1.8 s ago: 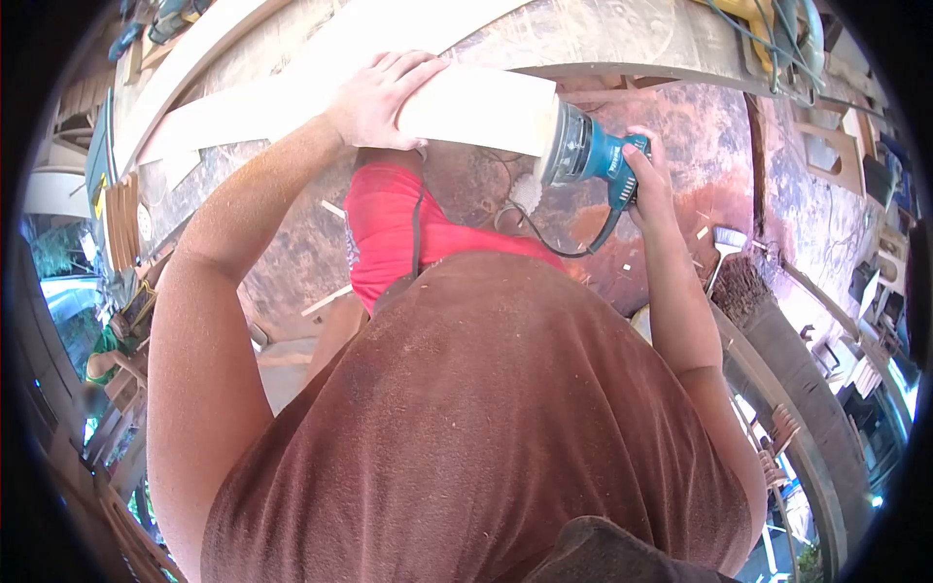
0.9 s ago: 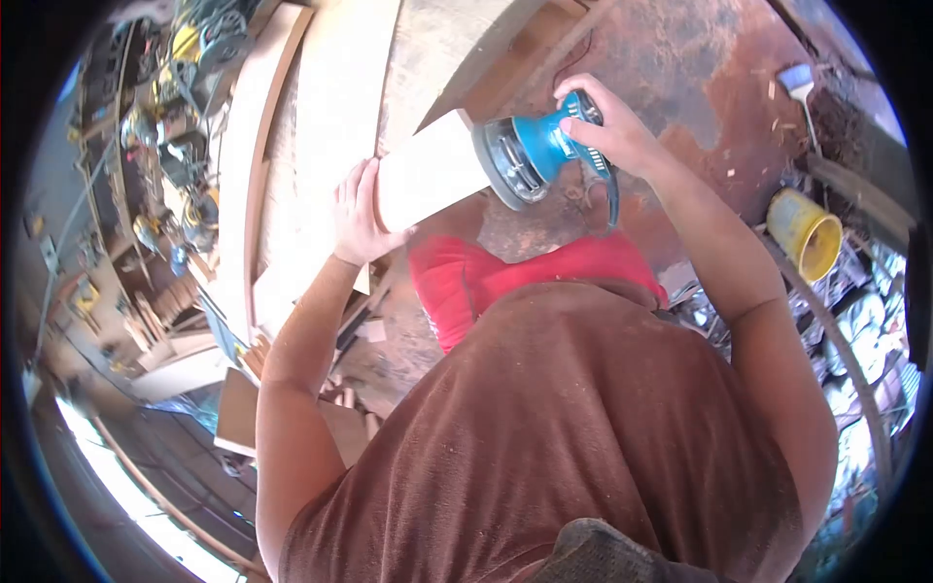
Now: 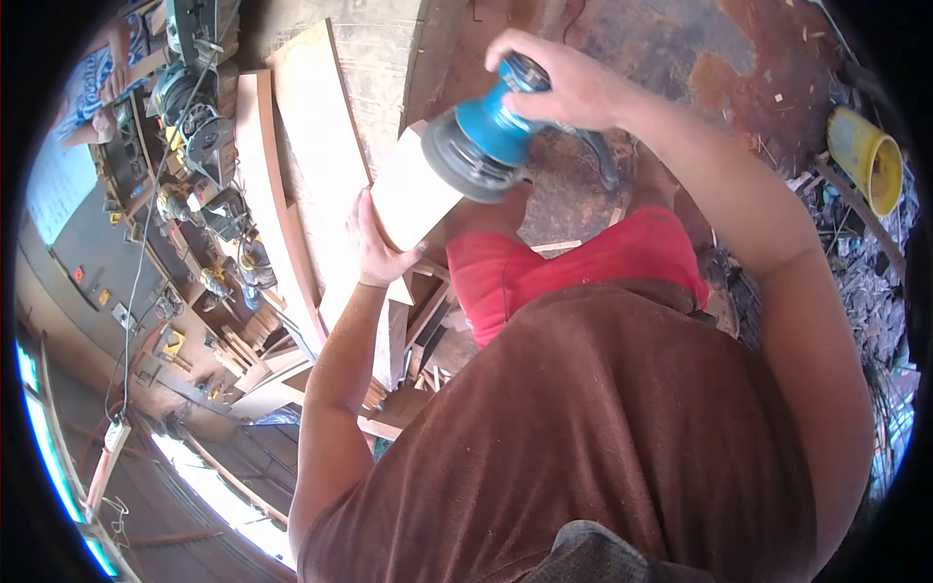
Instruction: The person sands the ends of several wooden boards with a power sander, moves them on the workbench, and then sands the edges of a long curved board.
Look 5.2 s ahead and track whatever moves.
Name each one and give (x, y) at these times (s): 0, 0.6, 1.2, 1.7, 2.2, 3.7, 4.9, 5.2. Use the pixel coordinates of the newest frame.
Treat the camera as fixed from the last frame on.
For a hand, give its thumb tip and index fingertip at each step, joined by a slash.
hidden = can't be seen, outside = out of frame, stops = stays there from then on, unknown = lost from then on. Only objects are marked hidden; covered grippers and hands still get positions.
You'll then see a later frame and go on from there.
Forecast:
teal orbital power sander: (490, 130) (481, 134) (479, 118) (501, 141) (509, 102) (464, 102) (469, 117) (475, 129)
long curved pale wooden board: (391, 213) (389, 214) (389, 215) (388, 216) (395, 208) (407, 228) stops
left hand: (426, 236)/(364, 188) (425, 235)/(362, 187) (424, 235)/(361, 187) (424, 235)/(361, 187) (430, 229)/(366, 176) (443, 239)/(383, 191) stops
right hand: (511, 97)/(493, 62) (510, 100)/(487, 66) (504, 80)/(487, 52) (527, 105)/(509, 71) (534, 68)/(519, 36) (486, 74)/(470, 40) (498, 88)/(479, 55) (498, 100)/(482, 63)

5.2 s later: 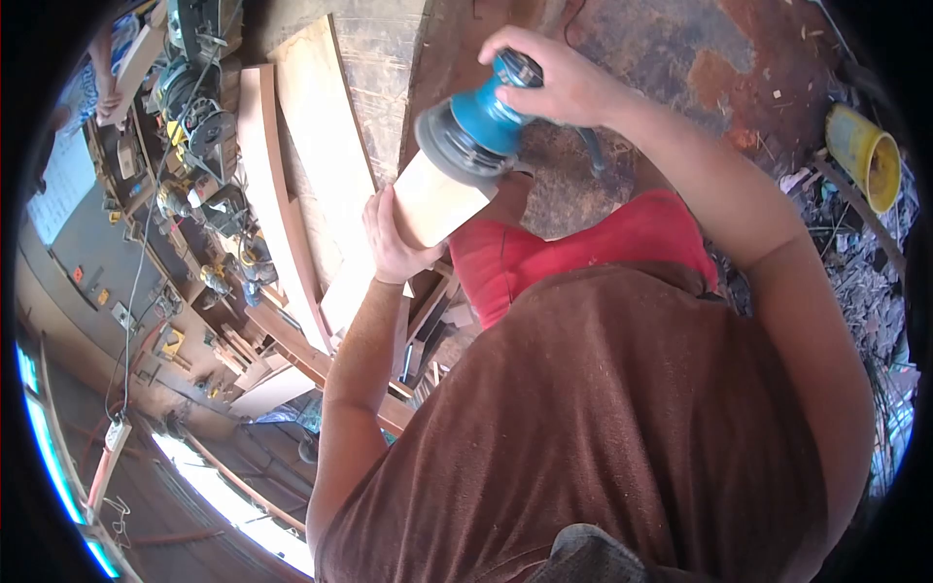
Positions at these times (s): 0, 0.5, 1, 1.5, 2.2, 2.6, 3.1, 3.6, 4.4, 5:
teal orbital power sander: (481, 121) (528, 182) (468, 115) (482, 133) (475, 123) (519, 153) (517, 145) (505, 134) (482, 140) (483, 129)
right hand: (504, 92)/(489, 56) (562, 159)/(544, 119) (495, 82)/(476, 53) (514, 103)/(493, 67) (508, 101)/(490, 62) (552, 132)/(533, 95) (547, 126)/(532, 89) (534, 113)/(519, 77) (511, 108)/(494, 74) (497, 93)/(485, 64)

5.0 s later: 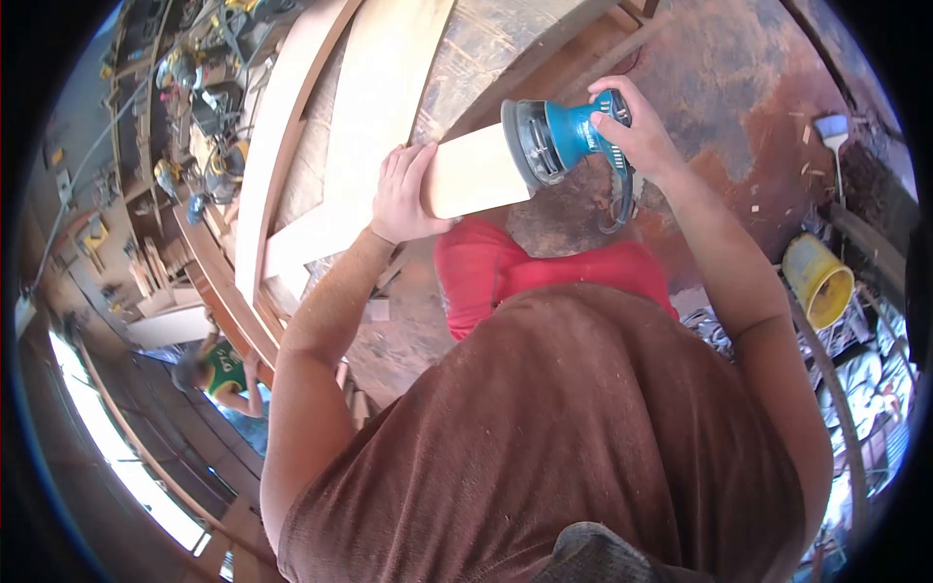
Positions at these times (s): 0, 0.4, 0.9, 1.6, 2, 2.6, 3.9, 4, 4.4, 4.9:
teal orbital power sander: (563, 137) (574, 162) (572, 132) (573, 134) (575, 148) (568, 110) (731, 182) (728, 173) (726, 153) (730, 162)
long curved pale wooden board: (434, 182) (430, 185) (370, 212) (365, 215) (364, 214) (359, 212) (342, 265) (306, 305) (267, 391) (328, 249)
left hand: (455, 208)/(433, 139) (446, 206)/(424, 140) (442, 204)/(417, 140) (443, 205)/(418, 143) (443, 205)/(418, 141) (441, 206)/(416, 141) (331, 130)/(374, 129) (271, 164)/(324, 147) (176, 286)/(242, 245) (458, 110)/(457, 115)
right hand: (594, 115)/(593, 89) (602, 146)/(599, 114) (596, 108)/(592, 82) (595, 112)/(592, 89) (600, 127)/(595, 102) (587, 88)/(582, 63) (752, 182)/(770, 159) (749, 172)/(766, 147) (747, 150)/(764, 119) (750, 157)/(768, 122)

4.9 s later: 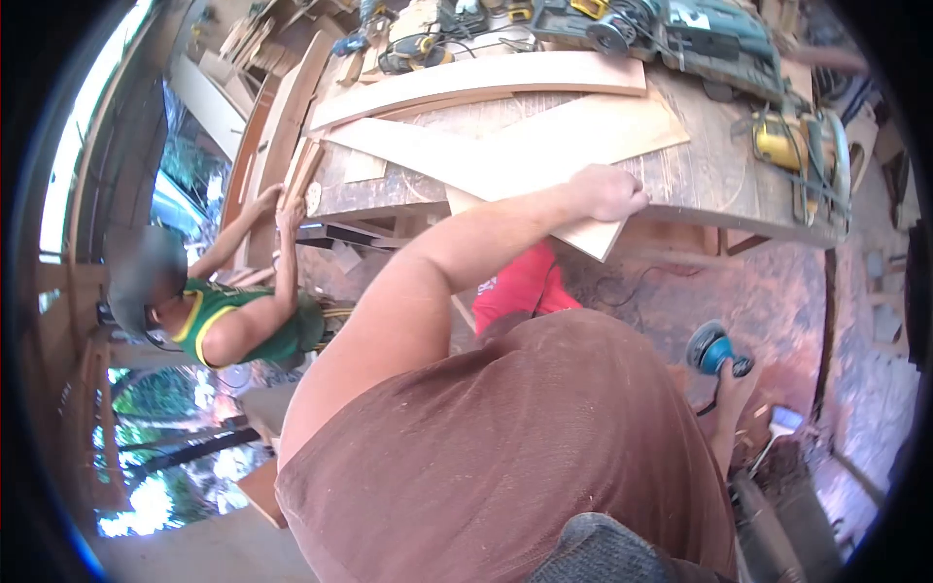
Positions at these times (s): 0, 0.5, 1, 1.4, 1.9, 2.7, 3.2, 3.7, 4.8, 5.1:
teal orbital power sander: (716, 353) (723, 360) (723, 361) (721, 364) (726, 365) (724, 376) (718, 373) (718, 386) (745, 396) (728, 382)
long curved pale wooden board: (488, 172) (488, 169) (483, 170) (482, 168) (473, 181) (497, 175) (532, 96) (316, 117) (443, 152) (466, 163)
left hand: (645, 195)/(630, 196) (647, 212)/(640, 203) (449, 204)/(454, 145) (442, 184)/(466, 132) (456, 205)/(478, 143) (479, 197)/(496, 143) (489, 163)/(502, 79) (292, 108)/(311, 80) (380, 133)/(395, 128) (410, 141)/(411, 145)
right hand: (731, 357)/(755, 346) (736, 364)/(762, 351) (740, 364)/(771, 354) (734, 371)/(769, 352) (740, 370)/(770, 349) (739, 385)/(766, 373) (733, 382)/(762, 374) (735, 390)/(762, 383) stops

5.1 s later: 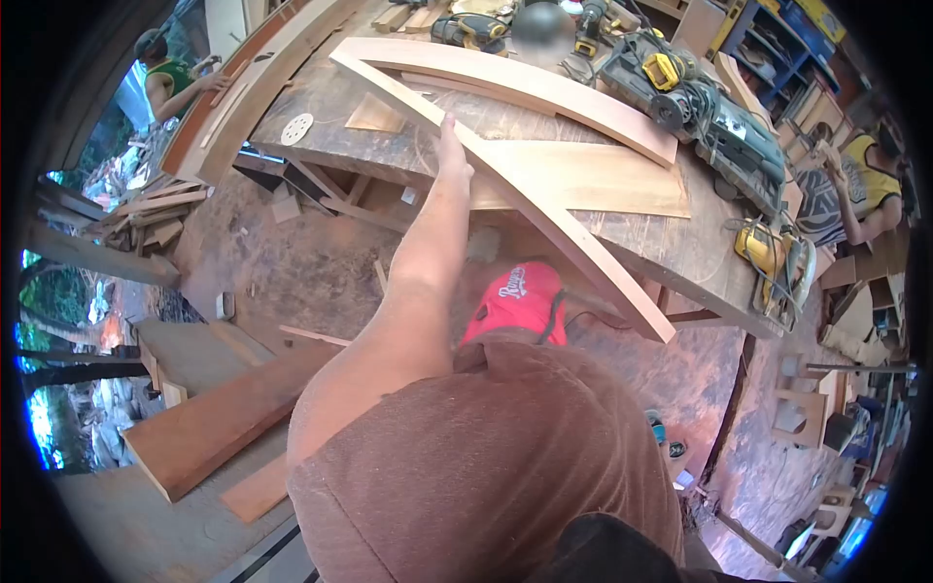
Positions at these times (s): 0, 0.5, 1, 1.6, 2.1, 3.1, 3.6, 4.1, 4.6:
teal orbital power sander: (659, 431) (648, 433) (639, 437) (668, 392) (673, 367) (662, 332) (657, 326) (675, 324) (649, 326)
long curved pale wooden board: (488, 157) (491, 165) (504, 187) (591, 242) (562, 199) (562, 208) (557, 212) stops
left hand: (448, 111)/(438, 116) (455, 114)/(436, 126) (452, 122)/(418, 111) (579, 266)/(607, 243) (563, 213)/(576, 196) (566, 228)/(567, 206) (562, 232)/(564, 214) stops
right hand: (666, 441)/(684, 435) (658, 441)/(676, 435) (653, 445)/(673, 442) (684, 408)/(697, 406) (693, 380)/(704, 371) (686, 342)/(693, 328) (680, 335)/(686, 322) (699, 333)/(706, 320) (672, 334)/(678, 324)

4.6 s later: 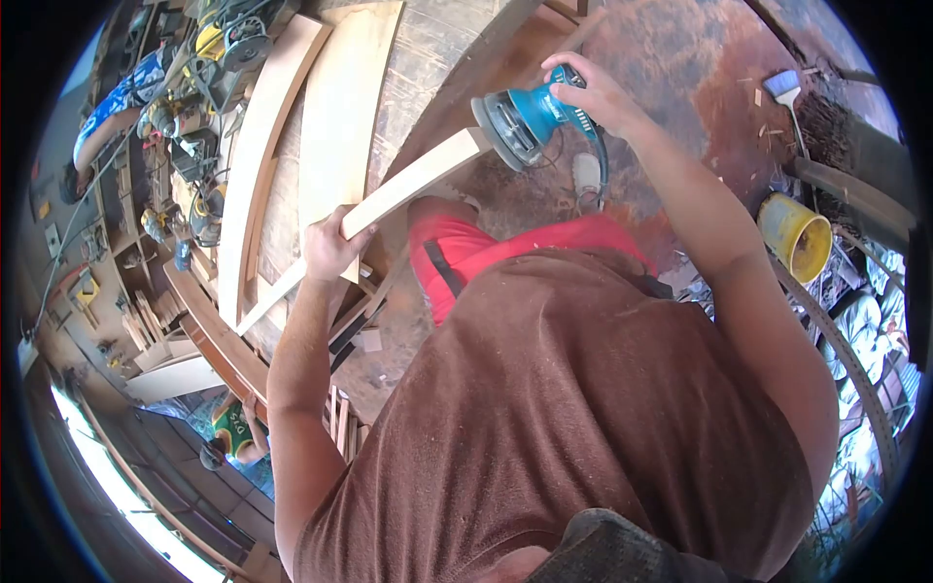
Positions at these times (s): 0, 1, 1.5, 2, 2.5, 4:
teal orbital power sander: (529, 118) (524, 119) (525, 117) (518, 117) (523, 116) (731, 200)
long curved pale wooden board: (357, 220) (359, 218) (358, 217) (356, 220) (357, 219) (235, 381)
left hand: (375, 221)/(357, 208) (376, 222)/(358, 208) (376, 221)/(357, 209) (377, 222)/(357, 208) (375, 221)/(357, 208) (396, 303)/(429, 268)
right hand: (553, 86)/(544, 65) (554, 88)/(544, 66) (552, 86)/(543, 63) (552, 82)/(537, 54) (550, 86)/(541, 64) (743, 191)/(762, 174)

